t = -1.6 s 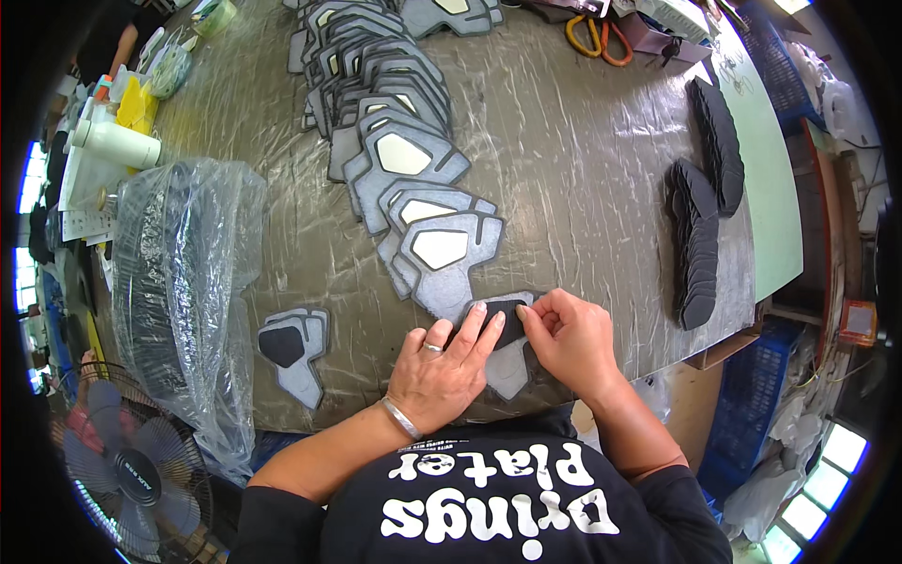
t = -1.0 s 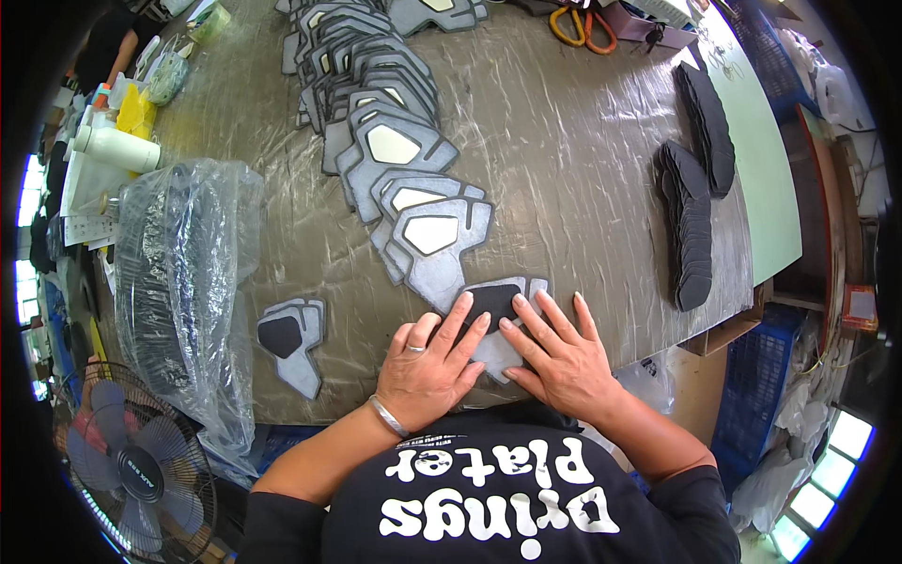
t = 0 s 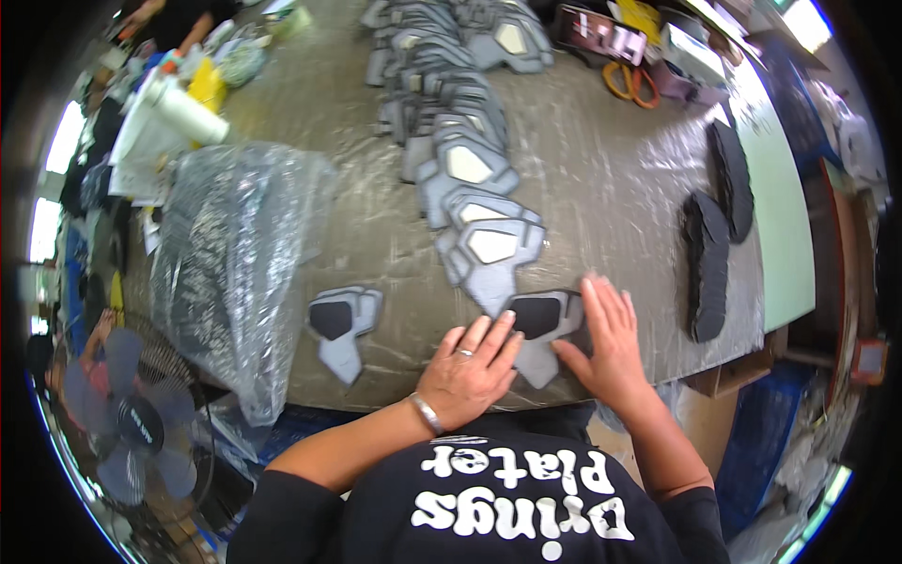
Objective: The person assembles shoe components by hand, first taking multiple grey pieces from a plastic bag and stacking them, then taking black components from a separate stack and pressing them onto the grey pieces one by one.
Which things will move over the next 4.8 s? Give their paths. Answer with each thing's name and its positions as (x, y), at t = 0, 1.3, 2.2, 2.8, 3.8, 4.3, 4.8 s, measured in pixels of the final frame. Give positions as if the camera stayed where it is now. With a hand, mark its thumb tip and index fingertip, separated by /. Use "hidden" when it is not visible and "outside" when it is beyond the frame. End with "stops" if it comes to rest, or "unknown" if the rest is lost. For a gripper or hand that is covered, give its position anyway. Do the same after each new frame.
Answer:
grey shoe panel: (538, 334) (337, 331) stops
grey shoe panel: (496, 257) (507, 318) (522, 337) stops
black fabric patch: (534, 316) (331, 316) stops
black fabric patch: hidden hidden (701, 212) (773, 231) (537, 320) (521, 315) (522, 314)
left hand: (505, 372)/(516, 336) (487, 321)/(466, 261) (622, 286)/(653, 238) (676, 221)/(697, 206) (498, 333)/(496, 321) (494, 357)/(497, 331) (492, 354)/(506, 318)
right hand: (558, 345)/(574, 294) (671, 250)/(686, 235) (696, 217)/(698, 220) (766, 248)/(759, 244) (557, 324)/(565, 331) (544, 309)/(554, 323) (542, 307)/(553, 321)

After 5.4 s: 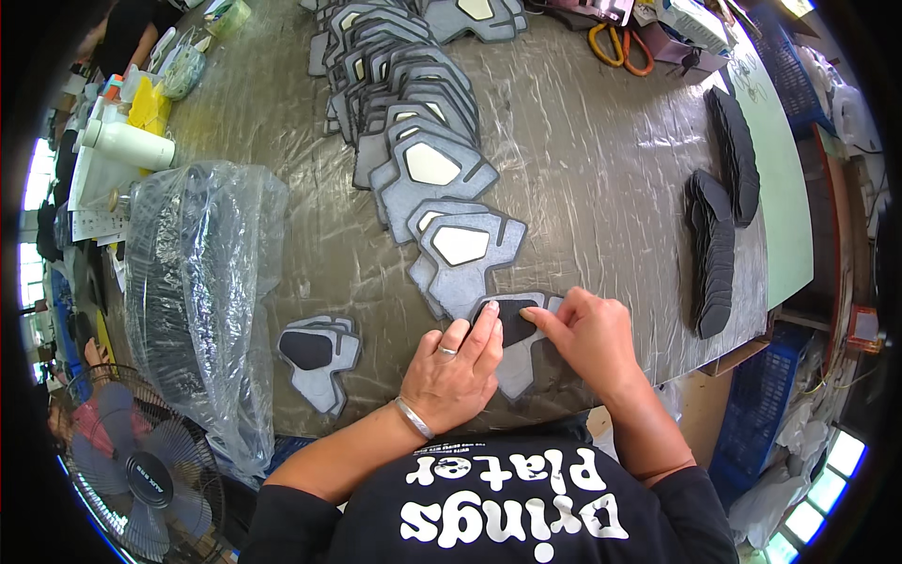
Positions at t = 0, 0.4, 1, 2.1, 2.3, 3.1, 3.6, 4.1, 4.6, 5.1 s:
grey shoe panel: (516, 345) (512, 348) (510, 336) (511, 340) (442, 360) (321, 381) stops
grey shoe panel: (464, 258) (464, 258) (464, 258) (464, 258) (464, 258) (472, 285) (516, 360) (531, 375) (534, 374) (531, 433)
grey shoe panel: (431, 226) (431, 226) (431, 226) (431, 226) (431, 226) (441, 232) (490, 286) (485, 299) (485, 292) (489, 301)
black fabric patch: (513, 320) (501, 320) (502, 315) (503, 329) (435, 347) (310, 368) stops
black fabric patch: hidden hidden hidden hidden hidden hidden hidden (698, 191) (763, 206) (515, 336)
left hand: (482, 366)/(497, 324) (482, 360)/(492, 321) (474, 371)/(490, 339) (489, 367)/(484, 328) (426, 390)/(340, 342) (456, 312)/(427, 259) (486, 358)/(457, 305) (496, 353)/(484, 304) (496, 352)/(489, 308) (491, 342)/(494, 338)
right hand: (532, 311)/(556, 319) (511, 364)/(505, 312) (518, 378)/(515, 340) (536, 322)/(544, 285) (462, 346)/(463, 315) (520, 261)/(523, 236) (546, 308)/(545, 292) (698, 192)/(703, 192) (771, 225)/(759, 217) (511, 385)/(517, 361)

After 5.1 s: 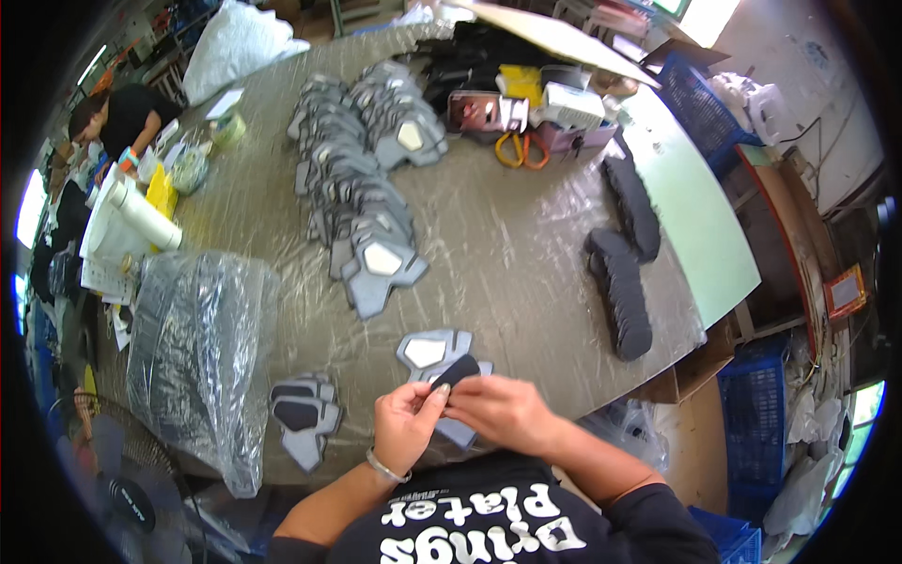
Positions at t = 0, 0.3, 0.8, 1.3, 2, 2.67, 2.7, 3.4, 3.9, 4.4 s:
grey shoe panel: (459, 420) (459, 420) (435, 389) (433, 386) (439, 387) (449, 388) (449, 389) (451, 389) (455, 393) (402, 431)
black fabric patch: (455, 374) (456, 407) (450, 387) (448, 385) (449, 383) (447, 384) (447, 385) (449, 385) (451, 382) (397, 417)
left hand: (438, 382)/(441, 381) (444, 412)/(443, 407) (439, 430)/(434, 410) (441, 430)/(433, 407) (438, 427)/(442, 395) (439, 422)/(446, 387) (439, 423)/(445, 387) (437, 442)/(442, 408) (440, 437)/(444, 405) (396, 425)/(384, 392)
right hand: (457, 413)/(457, 388) (479, 406)/(489, 395) (475, 381)/(487, 391) (474, 379)/(487, 389) (472, 377)/(485, 387) (463, 409)/(457, 377) (464, 415)/(456, 379) (473, 436)/(460, 406) (488, 419)/(481, 384) (449, 415)/(446, 377)

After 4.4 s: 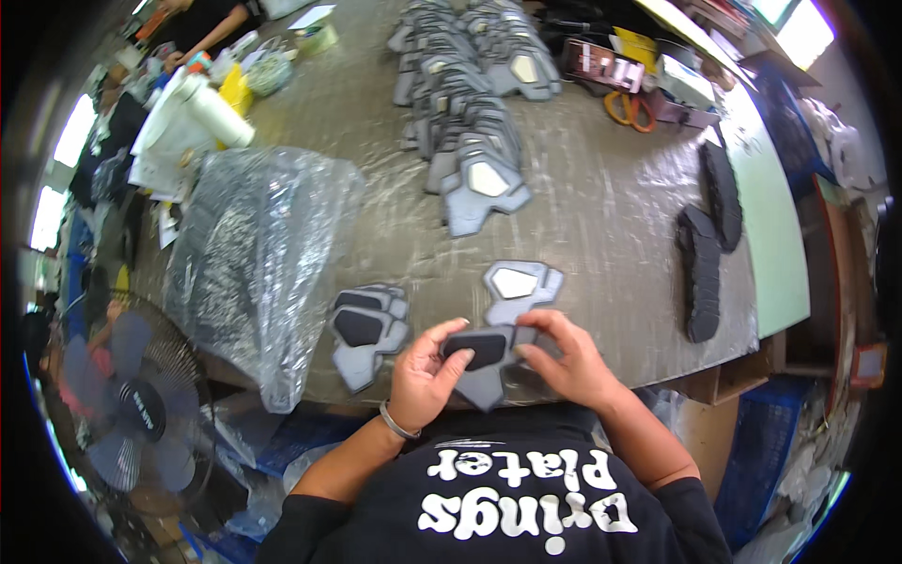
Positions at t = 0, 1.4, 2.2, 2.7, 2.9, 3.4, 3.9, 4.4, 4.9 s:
grey shoe panel: (483, 362) (400, 313) stops
black fabric patch: (475, 348) (389, 305) stops
black fabric patch: hidden (687, 219) (695, 220) (688, 217) (688, 218) (693, 222) (710, 227) (726, 254) (584, 284)
left hand: (465, 358)/(458, 322) (491, 355)/(479, 296) (552, 340)/(560, 283) (674, 219)/(694, 192) (672, 225)/(692, 195) (680, 217)/(688, 209) (675, 218)/(679, 217) (681, 223)/(679, 210) (568, 292)/(567, 289)
right hand: (521, 357)/(528, 317) (684, 223)/(693, 223) (702, 220)/(703, 228) (694, 219)/(695, 225) (698, 222)/(697, 228) (703, 222)/(697, 228) (725, 227)/(719, 226) (728, 271)/(731, 270) (612, 318)/(621, 290)

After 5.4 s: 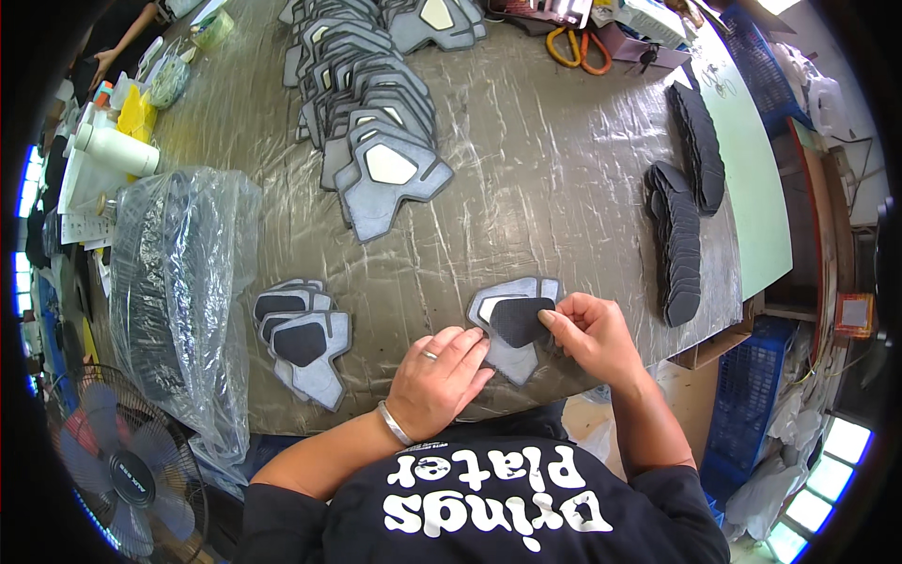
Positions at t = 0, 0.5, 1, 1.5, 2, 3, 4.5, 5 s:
grey shoe panel: (514, 330) (513, 331) (514, 330) (511, 329) (514, 329) (512, 327) (448, 344) (308, 340)
black fabric patch: (520, 320) (509, 316) (508, 314) (502, 311) (507, 305) (504, 302) (460, 295) (302, 305)
left hand: (485, 372)/(485, 339) (486, 375)/(487, 344) (490, 372)/(495, 324) (495, 365)/(497, 316) (494, 359)/(494, 308) (479, 362)/(484, 320) (442, 380)/(369, 332) (346, 352)/(271, 322)
right hand: (544, 315)/(550, 326) (532, 311)/(542, 321) (528, 309)/(541, 318) (510, 339)/(512, 300) (518, 360)/(515, 310) (521, 355)/(512, 321) (470, 310)/(474, 296) (287, 337)/(288, 251)

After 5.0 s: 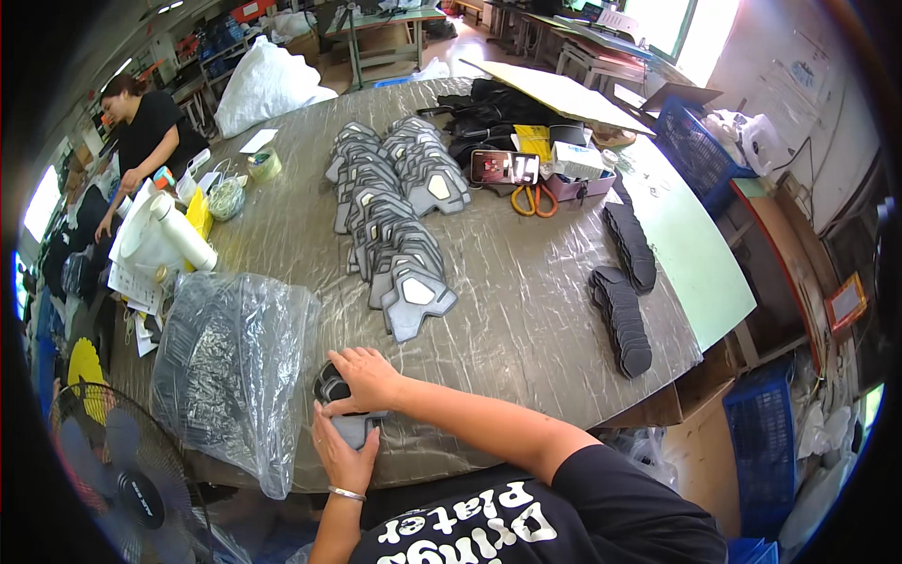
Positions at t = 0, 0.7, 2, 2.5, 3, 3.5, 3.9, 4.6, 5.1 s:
grey shoe panel: (352, 409) (380, 411) (251, 324) (265, 307) (272, 313) hidden hidden hidden hidden
grey shoe panel with black patch: (328, 384) (365, 388) hidden hidden hidden hidden hidden hidden hidden
black fabric patch: (342, 392) (379, 408) hidden hidden hidden hidden hidden hidden hidden
clear plastic bag of parts: (235, 369) (235, 369) (221, 357) (223, 359) (233, 361) stops
long overlapping stack of grey panels: (383, 226) (383, 226) (383, 226) (383, 226) (383, 226) (370, 207) (374, 211) (393, 248) (415, 264)
left hand: (374, 434)/(314, 403) (384, 431)/(345, 377) (247, 346)/(246, 334) (279, 373)/(276, 362) (397, 383)/(351, 334) (446, 310)/(394, 256) (448, 330)/(392, 275) (460, 396)/(406, 336) (469, 424)/(437, 359)
right hand: (330, 412)/(334, 351) (390, 422)/(365, 349) (249, 339)/(260, 312) (263, 315)/(278, 279) (389, 372)/(379, 345) (399, 270)/(406, 222) (422, 286)/(432, 238) (445, 364)/(448, 308) (482, 397)/(483, 358)

